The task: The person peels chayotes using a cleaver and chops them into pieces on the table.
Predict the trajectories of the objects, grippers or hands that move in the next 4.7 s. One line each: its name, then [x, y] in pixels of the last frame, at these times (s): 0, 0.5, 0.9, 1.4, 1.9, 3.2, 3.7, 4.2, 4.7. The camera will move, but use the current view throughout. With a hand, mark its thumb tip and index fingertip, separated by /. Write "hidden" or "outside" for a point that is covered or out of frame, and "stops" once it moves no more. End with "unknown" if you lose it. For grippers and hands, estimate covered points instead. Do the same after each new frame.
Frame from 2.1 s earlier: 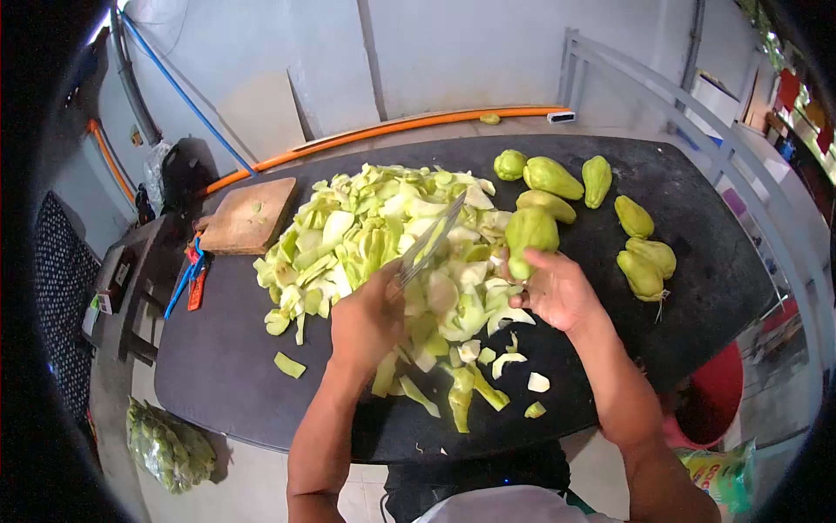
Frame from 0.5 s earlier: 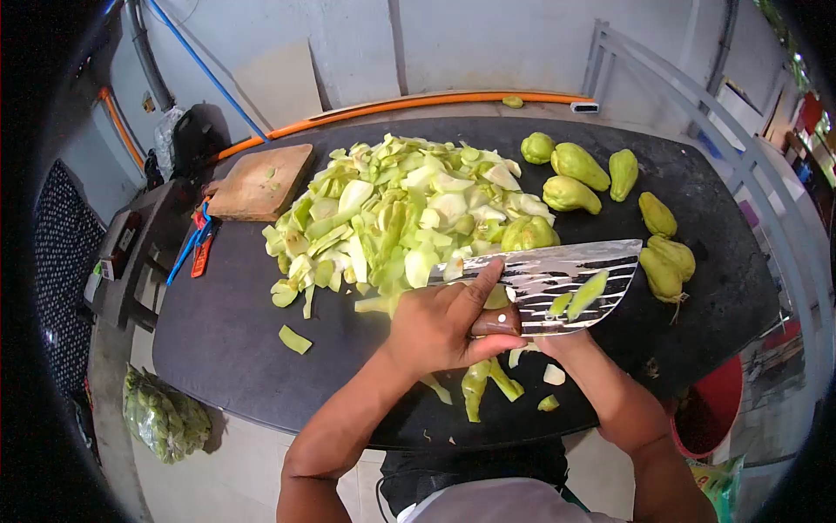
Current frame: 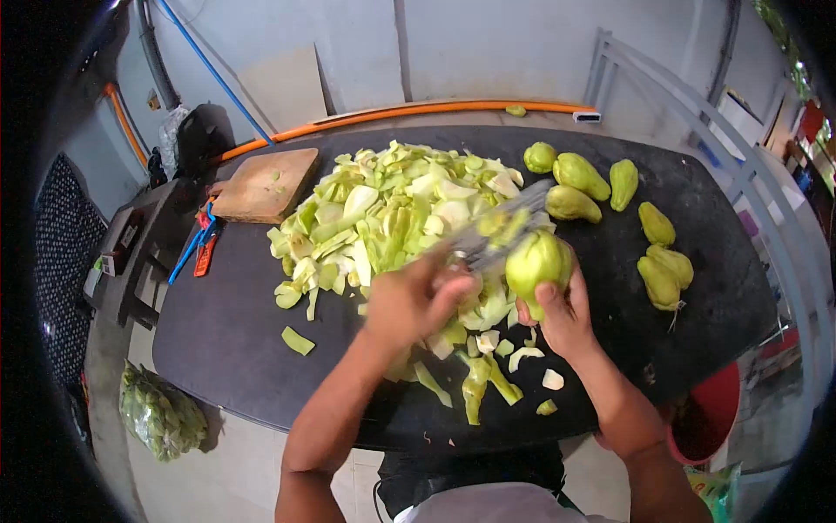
cleaver with wooden handle: [494, 233] [544, 298] [527, 281] [532, 272] [537, 300] [532, 307] [518, 261] [545, 303] [543, 304]
green chayote: [538, 267] [528, 262] [526, 257] [547, 257] [529, 263] [531, 271] [557, 272] [563, 263] [544, 268]
left hand: [477, 296]/[454, 252] [517, 359]/[499, 278] [503, 338]/[483, 262] [498, 323]/[478, 266] [509, 355]/[498, 277] [503, 359]/[494, 282] [483, 308]/[463, 284] [519, 353]/[514, 282] [522, 356]/[516, 279]
right hand: [534, 286]/[535, 257] [521, 297]/[514, 275] [531, 289]/[530, 270] [533, 284]/[540, 254] [556, 269]/[534, 248] [543, 279]/[528, 260] [564, 272]/[550, 246] [580, 247]/[544, 242] [565, 256]/[528, 245]

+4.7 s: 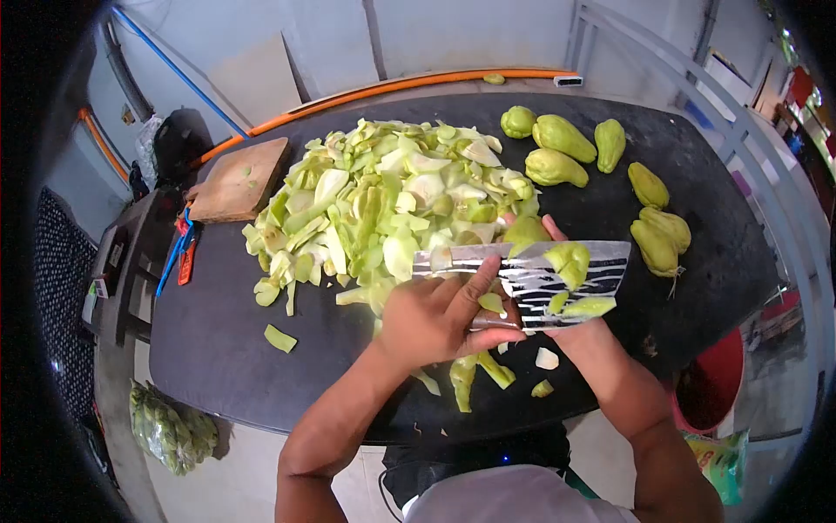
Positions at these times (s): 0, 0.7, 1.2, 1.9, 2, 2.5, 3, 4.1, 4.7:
cleaver with wooden handle: [526, 281] [522, 283] [496, 230] [541, 303] [524, 289] [529, 294] [488, 239] [520, 295] [540, 303]
green chayote: [528, 239] [524, 234] [537, 251] [524, 245] [519, 237] [516, 240] [524, 285] [519, 242] [533, 242]
left hand: [508, 340]/[493, 255] [493, 348]/[473, 260] [461, 292]/[443, 239] [497, 346]/[505, 273] [491, 338]/[490, 264] [490, 337]/[487, 266] [464, 299]/[440, 238] [480, 340]/[479, 266] [494, 338]/[508, 277]
right hand: [550, 225]/[508, 216] [548, 220]/[506, 224] [559, 212]/[522, 209] [545, 232]/[507, 228] [552, 235]/[512, 226] [542, 238]/[507, 222] [551, 234]/[502, 233] [549, 226]/[504, 218] [555, 222]/[519, 220]

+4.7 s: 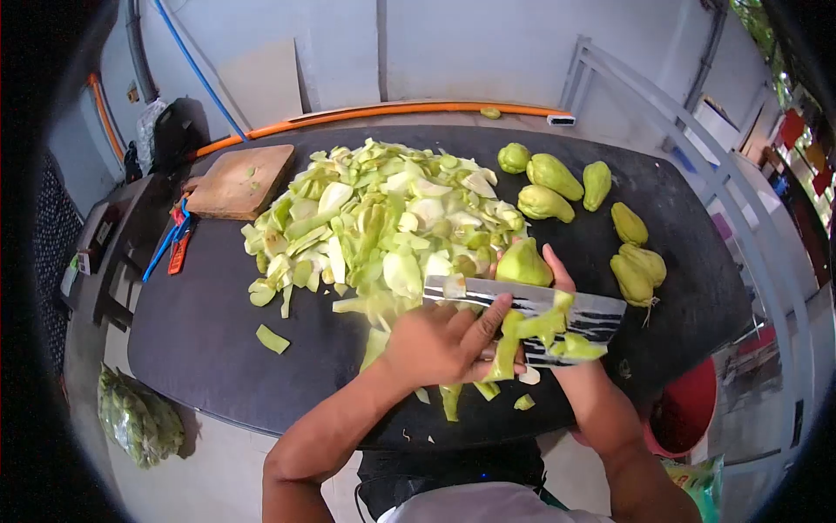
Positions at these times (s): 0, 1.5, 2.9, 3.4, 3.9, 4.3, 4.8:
cleaver with wooden handle: [530, 318] [522, 317] [539, 333] [504, 276] [536, 330] [535, 325] [525, 316]
green chayote: [524, 267] [514, 269] [526, 275] [523, 296] [526, 274] stops
left hand: [486, 349]/[505, 293] [484, 353]/[491, 285] [505, 373]/[507, 300] [476, 328]/[464, 266] [499, 370]/[510, 305] [481, 348]/[515, 303] [494, 362]/[494, 289]

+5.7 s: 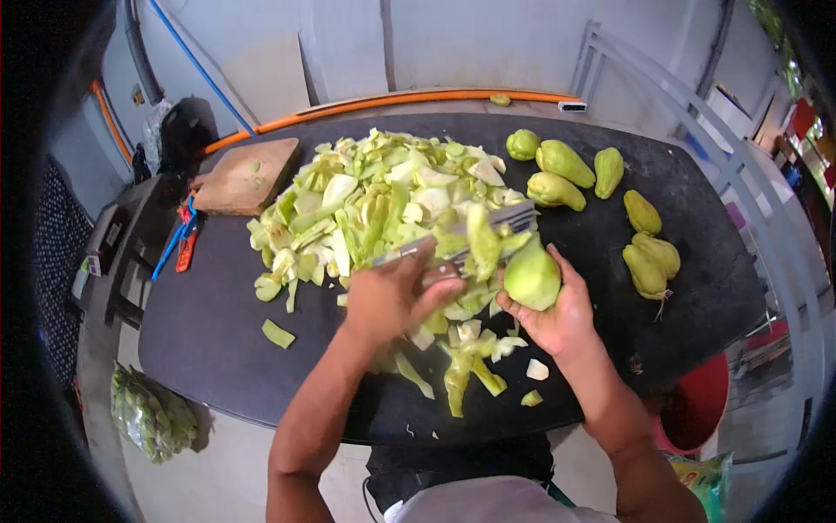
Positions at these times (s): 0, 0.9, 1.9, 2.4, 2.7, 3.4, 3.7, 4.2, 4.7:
cleaver with wooden handle: [470, 238] [522, 298] [538, 315] [537, 313] [511, 283] [533, 305] [542, 315] [538, 310] [497, 248]
green chayote: [532, 276] [533, 257] [533, 263] [532, 261] [527, 251] [551, 260] [547, 266] [546, 262] [542, 281]
left hand: [451, 287]/[429, 240] [503, 353]/[493, 278] [513, 365]/[513, 290] [506, 365]/[503, 282] [489, 345]/[476, 266] [508, 351]/[502, 278] [517, 362]/[520, 293] [509, 358]/[507, 281] [474, 303]/[454, 252]
right hand: [555, 246]/[524, 241] [555, 246]/[518, 237] [560, 251]/[522, 254] [560, 244]/[521, 239] [560, 248]/[519, 241] [575, 239]/[548, 236] [575, 246]/[540, 246] [574, 248]/[538, 257] [577, 243]/[532, 239]

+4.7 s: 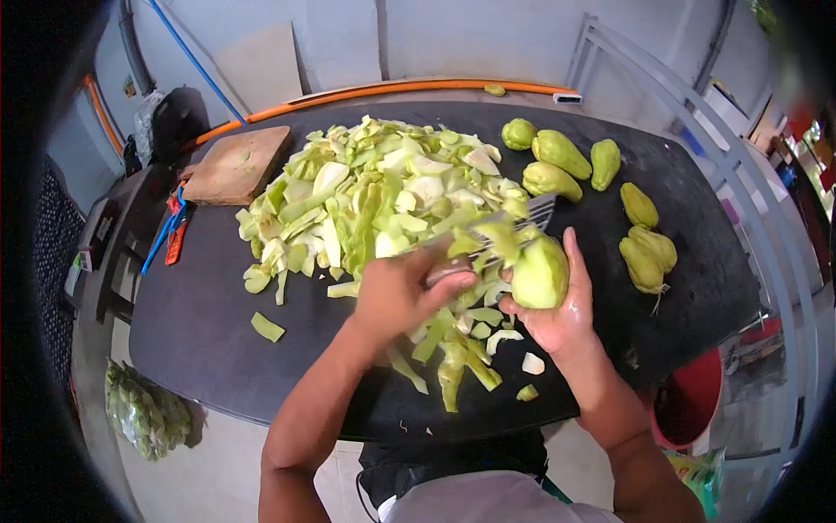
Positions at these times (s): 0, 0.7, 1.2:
cleaver with wooden handle: [494, 238] [538, 309] [516, 284]
green chayote: [539, 273] [542, 256] [549, 248]
left hand: [469, 295]/[449, 242] [507, 357]/[515, 284] [491, 338]/[485, 262]

